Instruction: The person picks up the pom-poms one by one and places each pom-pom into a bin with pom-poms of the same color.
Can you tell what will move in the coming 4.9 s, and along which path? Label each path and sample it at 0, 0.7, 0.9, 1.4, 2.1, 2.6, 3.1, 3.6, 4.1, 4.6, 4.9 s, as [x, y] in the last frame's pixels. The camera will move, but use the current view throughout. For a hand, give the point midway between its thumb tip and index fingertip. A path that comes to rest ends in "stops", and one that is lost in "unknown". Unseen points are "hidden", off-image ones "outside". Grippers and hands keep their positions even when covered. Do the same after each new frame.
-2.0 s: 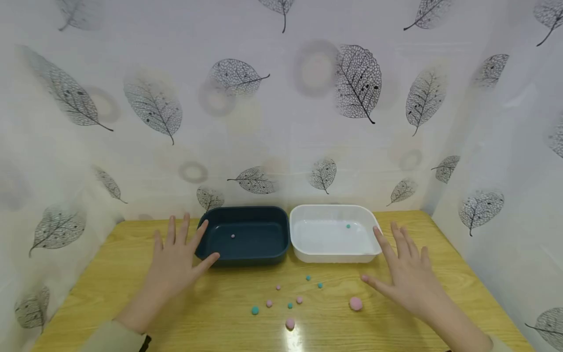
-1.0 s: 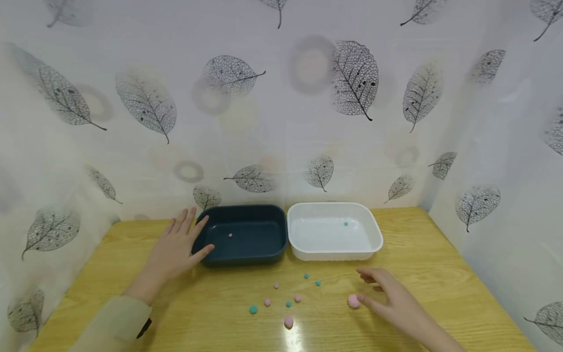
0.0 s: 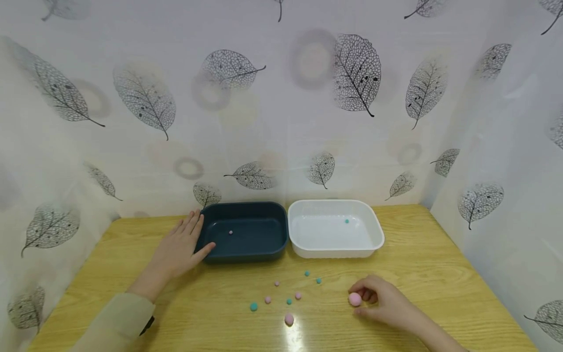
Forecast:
large pink pom-pom: [355, 299] [348, 288] [344, 280] [326, 259] [295, 235] [277, 224] [268, 215] [267, 212] [228, 245] stops
right hand: [351, 304] [344, 289] [339, 282] [324, 261] [294, 236] [278, 226] [270, 217] [267, 215] [268, 214] [276, 214] [283, 219]

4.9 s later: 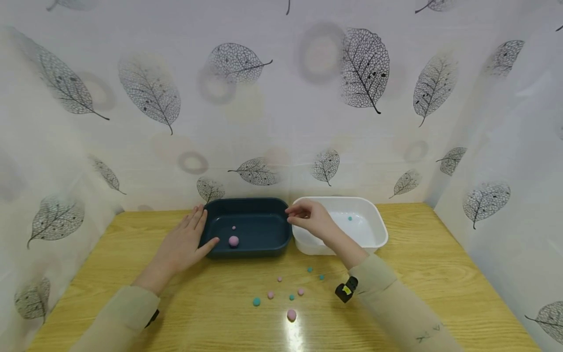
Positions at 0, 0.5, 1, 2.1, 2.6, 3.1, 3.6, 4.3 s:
small pink pom-pom: [301, 291] [301, 291] [301, 291] [301, 291] [301, 291] [301, 291] [298, 290] [294, 277]
right hand: [287, 216] [300, 236] [305, 259] [300, 290] [300, 294] [298, 295] [296, 294] [292, 279]

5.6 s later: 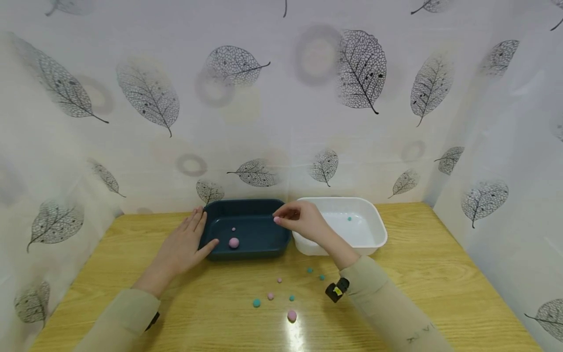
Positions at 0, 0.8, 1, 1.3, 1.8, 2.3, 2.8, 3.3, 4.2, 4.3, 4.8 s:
small pink pom-pom: [276, 219] [268, 206] [268, 207] [268, 208] [251, 229] stops
right hand: [274, 219] [267, 205] [266, 207] [266, 208] [267, 207] [268, 208] [273, 214] [278, 228] [281, 256] [281, 260] [282, 274]

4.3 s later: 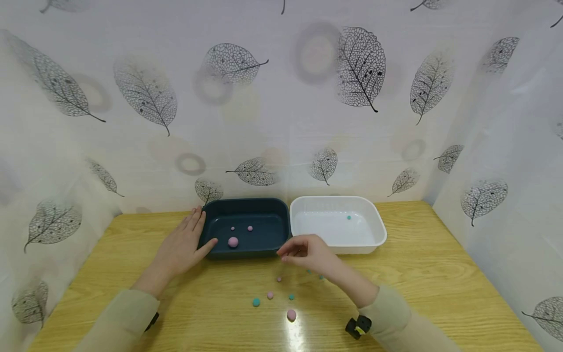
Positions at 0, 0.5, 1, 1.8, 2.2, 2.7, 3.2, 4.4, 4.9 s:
tiny pink pom-pom: [279, 279] [279, 279] [279, 279] [279, 279] [279, 278] [279, 278] [278, 277] [268, 250] [268, 227]
right hand: [280, 259] [281, 273] [279, 276] [276, 279] [277, 280] [276, 281] [276, 281] [266, 251] [266, 228]

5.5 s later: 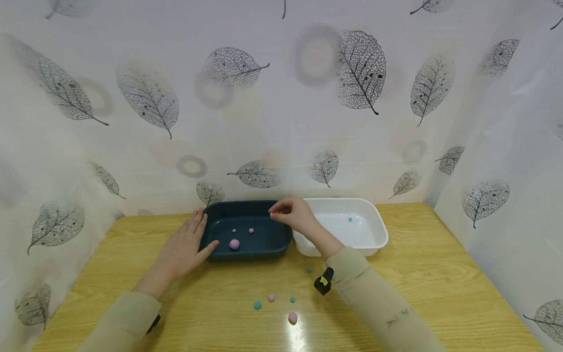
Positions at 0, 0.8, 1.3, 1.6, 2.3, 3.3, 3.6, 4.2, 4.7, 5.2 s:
tiny pink pom-pom: [272, 215] [272, 212] [270, 237] stops
right hand: [270, 215] [271, 211] [272, 212] [272, 212] [273, 218] [276, 261] [282, 275] [290, 301] [290, 314] [289, 319]

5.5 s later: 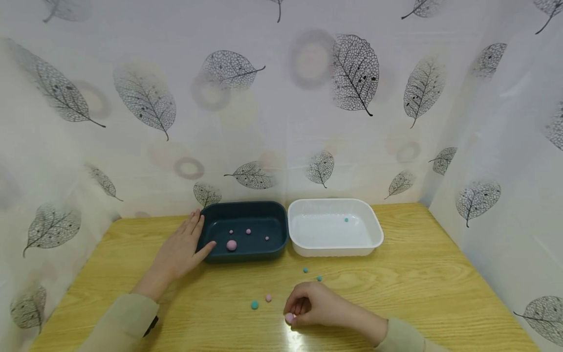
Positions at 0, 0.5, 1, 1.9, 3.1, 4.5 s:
medium pink pom-pom: [289, 318] [289, 318] [290, 316] [281, 287] [259, 237] [245, 243]
right hand: [286, 320] [286, 322] [286, 320] [278, 289] [256, 238] [261, 218]

